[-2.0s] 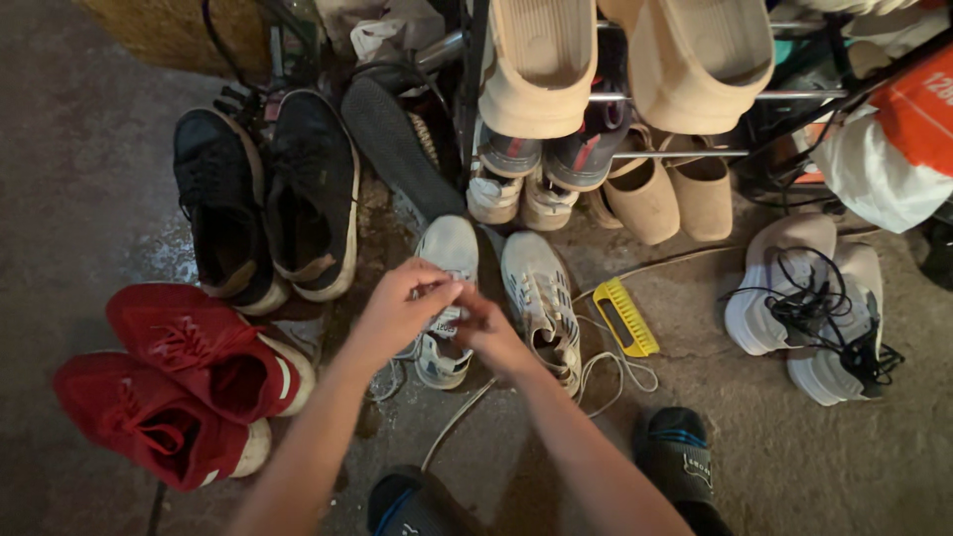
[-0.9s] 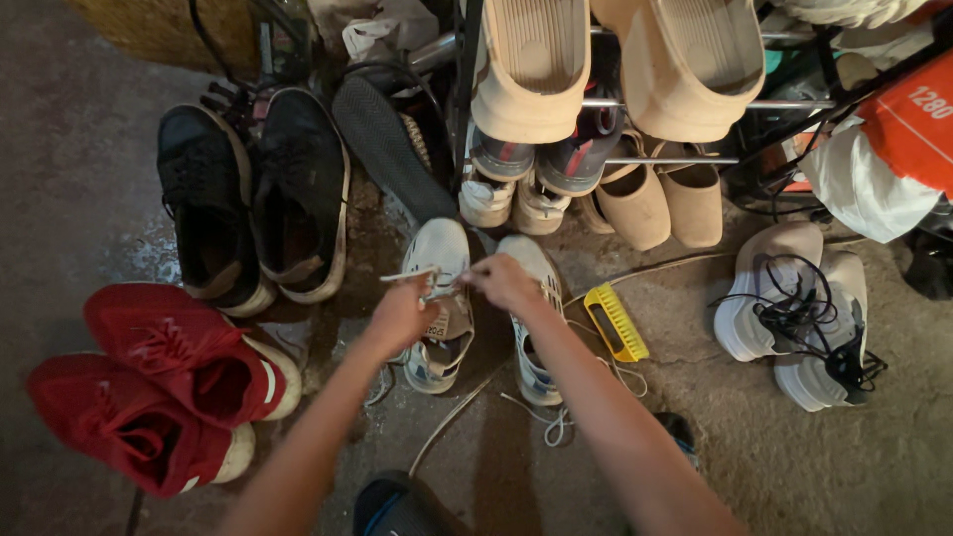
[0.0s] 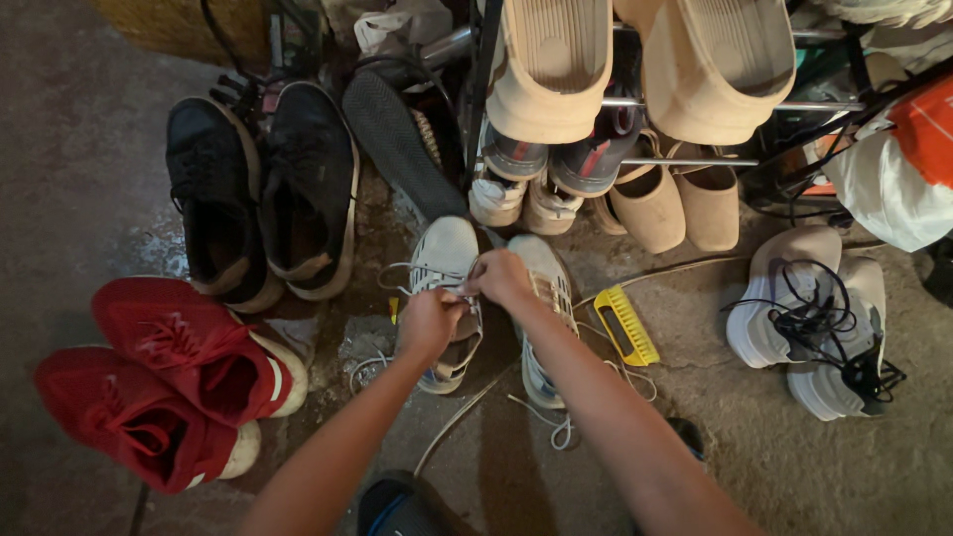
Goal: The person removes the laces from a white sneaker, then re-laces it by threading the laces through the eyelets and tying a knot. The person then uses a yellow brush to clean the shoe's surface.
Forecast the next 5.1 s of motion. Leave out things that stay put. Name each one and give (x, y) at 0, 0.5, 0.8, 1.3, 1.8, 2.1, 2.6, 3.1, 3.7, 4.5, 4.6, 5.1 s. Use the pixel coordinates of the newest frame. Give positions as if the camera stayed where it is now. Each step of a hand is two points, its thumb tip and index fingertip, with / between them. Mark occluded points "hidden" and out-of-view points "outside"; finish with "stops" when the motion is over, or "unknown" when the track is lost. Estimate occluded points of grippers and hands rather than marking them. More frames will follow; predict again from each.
white shoelace: (441, 286) (439, 285) (437, 285) (438, 284) (446, 291) (457, 295) (473, 292) (471, 306) (459, 296) (435, 289) (435, 290) (443, 297)
left hand: (466, 309)/(461, 305) (477, 310)/(463, 305) (469, 308)/(465, 301) (481, 314)/(465, 316) (458, 315)/(452, 310) (439, 324)/(456, 297) (415, 297)/(403, 278) (436, 312)/(418, 295) (418, 314)/(410, 310) (400, 325)/(407, 311) (405, 324)/(409, 307) (410, 313)/(401, 310)
right hand: (463, 292)/(477, 282) (466, 295)/(479, 293) (468, 294)/(477, 292) (472, 296)/(480, 291) (467, 323)/(477, 302) (465, 304)/(477, 284) (533, 266)/(530, 268) (510, 342)/(514, 345) (480, 323)/(488, 321) (469, 302)/(473, 298) (468, 308)/(468, 301) (476, 318)/(482, 312)

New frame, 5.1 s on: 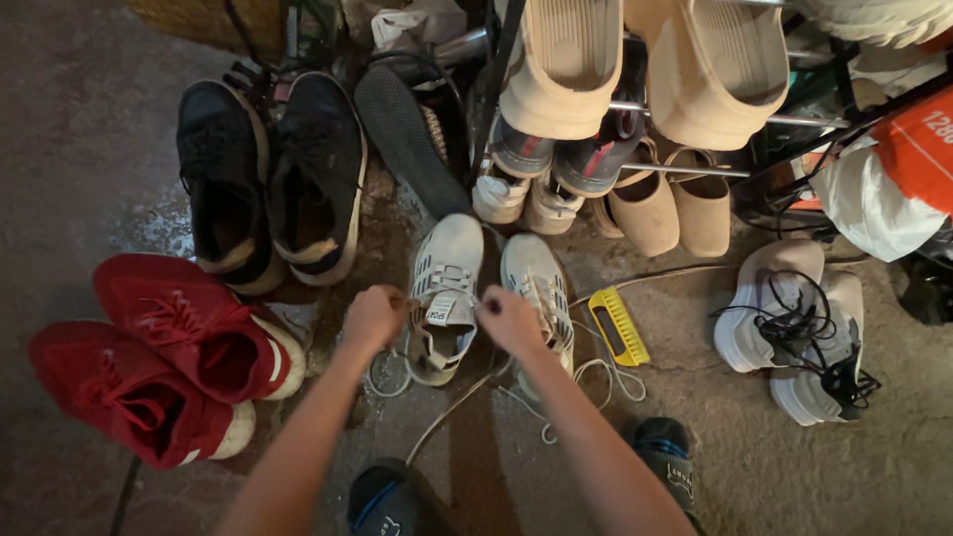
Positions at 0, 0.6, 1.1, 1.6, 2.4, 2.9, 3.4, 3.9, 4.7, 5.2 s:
white shoelace: (445, 287) (459, 270) (453, 280) (458, 277) (448, 281) stops
left hand: (413, 301)/(403, 299) (456, 243)/(464, 239) (408, 262)/(393, 241) (433, 338)/(446, 310) (469, 327)/(463, 317) (467, 315)/(459, 309) stops
right hand: (477, 309)/(483, 303) (445, 315)/(458, 293) (495, 304)/(496, 331) (483, 297)/(475, 295) (466, 287)/(480, 268) (459, 284)/(474, 260) (467, 287)/(484, 267) (468, 285)/(484, 267) (466, 285)/(480, 265) (460, 297)/(476, 272)

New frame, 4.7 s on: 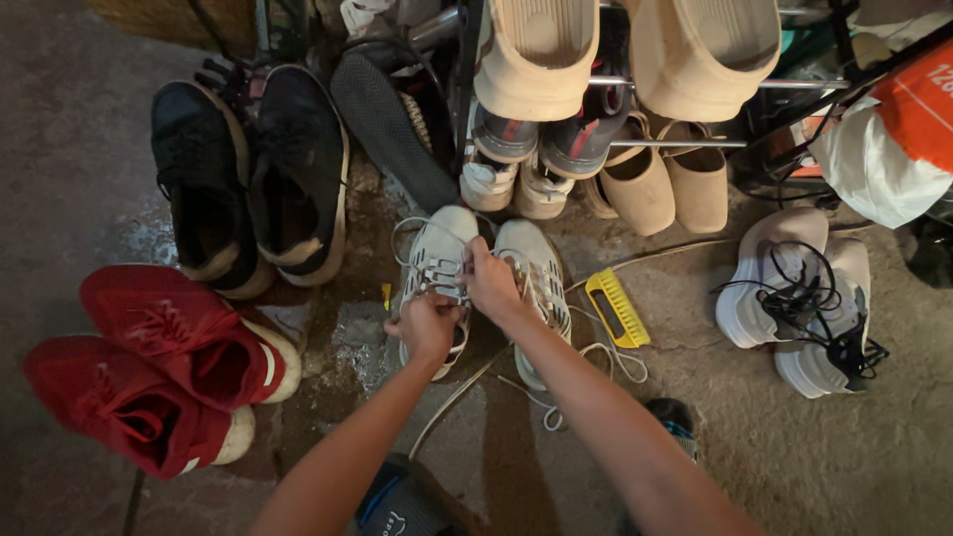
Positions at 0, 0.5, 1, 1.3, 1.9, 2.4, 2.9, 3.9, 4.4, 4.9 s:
white sneaker with dark stripes: (438, 292) (440, 291) (441, 289) (439, 289) (441, 288) (446, 295) (432, 291) (427, 305) (422, 300) (414, 304)
white shoelace: (441, 275) (443, 275) (442, 274) (456, 293) (456, 287) (457, 290) (444, 282) (445, 277) (420, 289) (416, 292)
left hand: (459, 311)/(454, 306) (457, 308)/(457, 307) (457, 314)/(452, 317) (495, 376)/(487, 385) (421, 310)/(406, 286) (415, 306)/(412, 276) (399, 297)/(381, 286) (408, 269)/(410, 263) (398, 314)/(388, 299) (409, 366)/(408, 341)
right hand: (459, 277)/(472, 256) (454, 289)/(468, 263) (466, 283)/(477, 251) (463, 309)/(471, 327) (470, 341)/(496, 342) (470, 327)/(479, 319) (478, 282)/(461, 253) (545, 206)/(533, 260) (415, 281)/(416, 276) (410, 259)/(414, 256)

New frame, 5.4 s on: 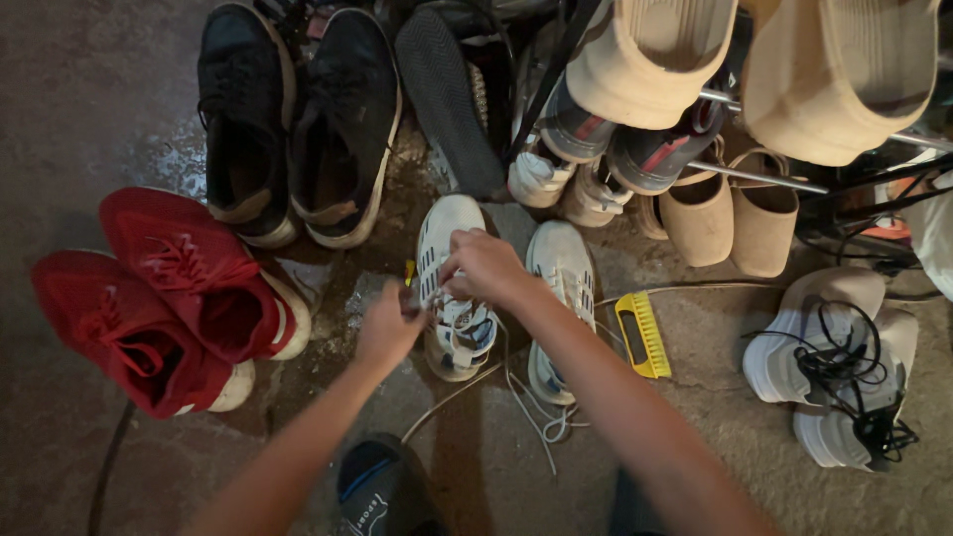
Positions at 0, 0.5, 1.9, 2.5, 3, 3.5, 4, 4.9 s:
white shoelace: (448, 296) (442, 299) (442, 294) (439, 291) (441, 284) (441, 280) (452, 267) (449, 277)
left hand: (424, 313)/(406, 295) (422, 315)/(412, 298) (415, 292)/(399, 273) (415, 294)/(416, 286) (428, 295)/(420, 293) (416, 300)/(412, 300) (419, 297)/(419, 298) (413, 312)/(383, 304)
right hand: (450, 295)/(445, 282) (445, 292)/(440, 284) (439, 289)/(438, 288) (440, 285)/(438, 281) (432, 289)/(435, 282) (447, 331)/(472, 232) (485, 287)/(520, 236) (484, 297)/(501, 288)

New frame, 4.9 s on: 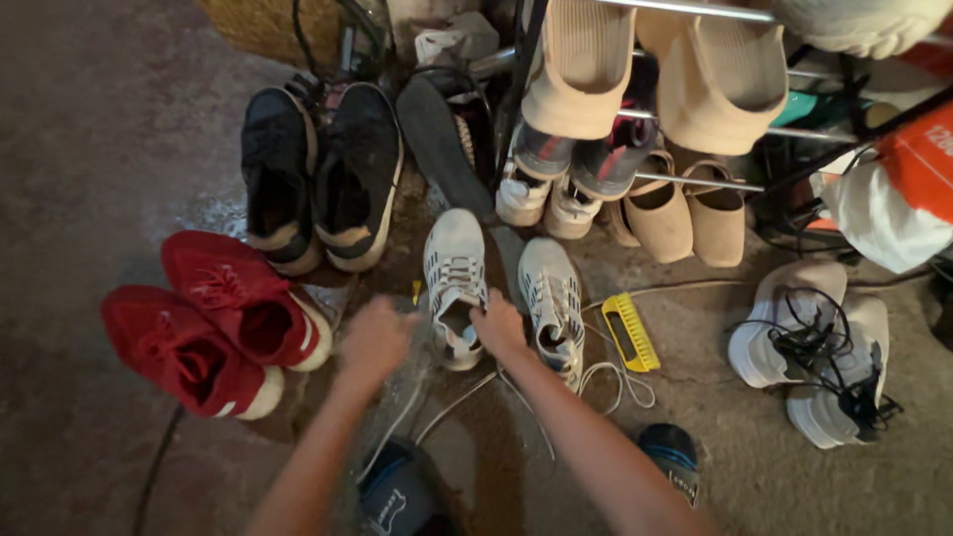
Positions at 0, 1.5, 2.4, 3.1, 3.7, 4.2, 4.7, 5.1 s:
white sneaker with dark stripes: (456, 289) (449, 299) (451, 312) stops
white shoelace: (442, 293) (451, 305) (464, 311) (473, 296) (497, 238) (473, 252) (467, 293) (455, 298)
left hand: (411, 323)/(387, 320) (411, 337)/(408, 336) (455, 307)/(452, 326) (498, 262)/(477, 262) (470, 176)/(454, 130) (476, 162)/(470, 167) (454, 276)/(447, 277) (445, 310)/(434, 300)
right hand: (475, 311)/(490, 304) (493, 319)/(503, 318) (468, 305)/(482, 315) (495, 275)/(478, 279) (527, 203)/(522, 154) (551, 180)/(548, 155) (484, 306)/(484, 283) (477, 295)/(475, 288)

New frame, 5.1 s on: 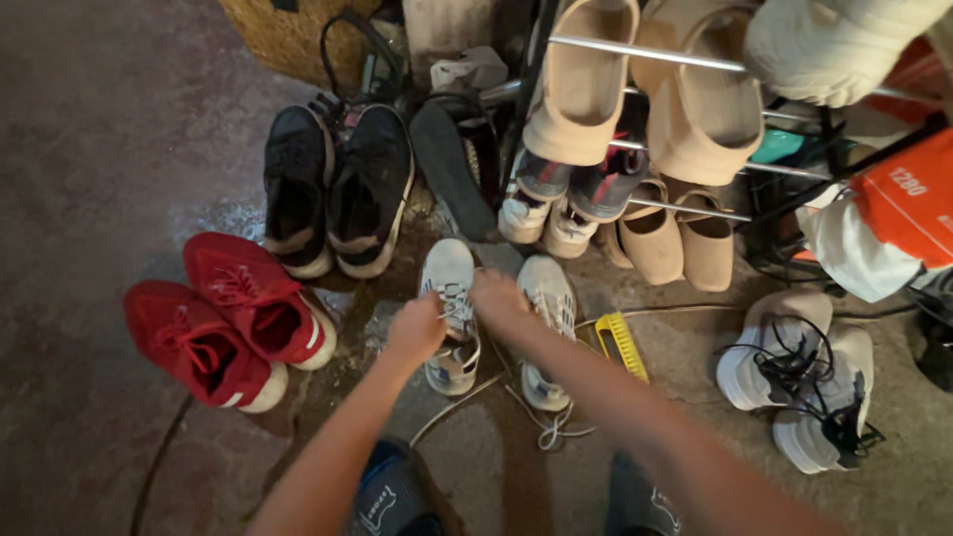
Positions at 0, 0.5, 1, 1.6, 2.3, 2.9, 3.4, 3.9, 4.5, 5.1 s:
white shoelace: (454, 305) (497, 289) (513, 284) (510, 258) (459, 234) (448, 308) (445, 314) (450, 308) (449, 309) (443, 304)
left hand: (444, 315)/(434, 305) (495, 234)/(499, 226) (513, 193)/(511, 179) (497, 188)/(502, 187) (322, 234)/(316, 219) (431, 329)/(436, 307) (375, 314)/(377, 305) (445, 333)/(429, 286) (433, 330)/(415, 315) (421, 306)/(428, 307)
right hand: (476, 303)/(474, 297) (513, 245)/(504, 250) (532, 217)/(518, 207) (504, 228)/(502, 221) (563, 227)/(566, 220) (456, 327)/(464, 316) (490, 313)/(499, 312) (462, 335)/(477, 300) (473, 321)/(482, 320) (470, 298)/(467, 306)

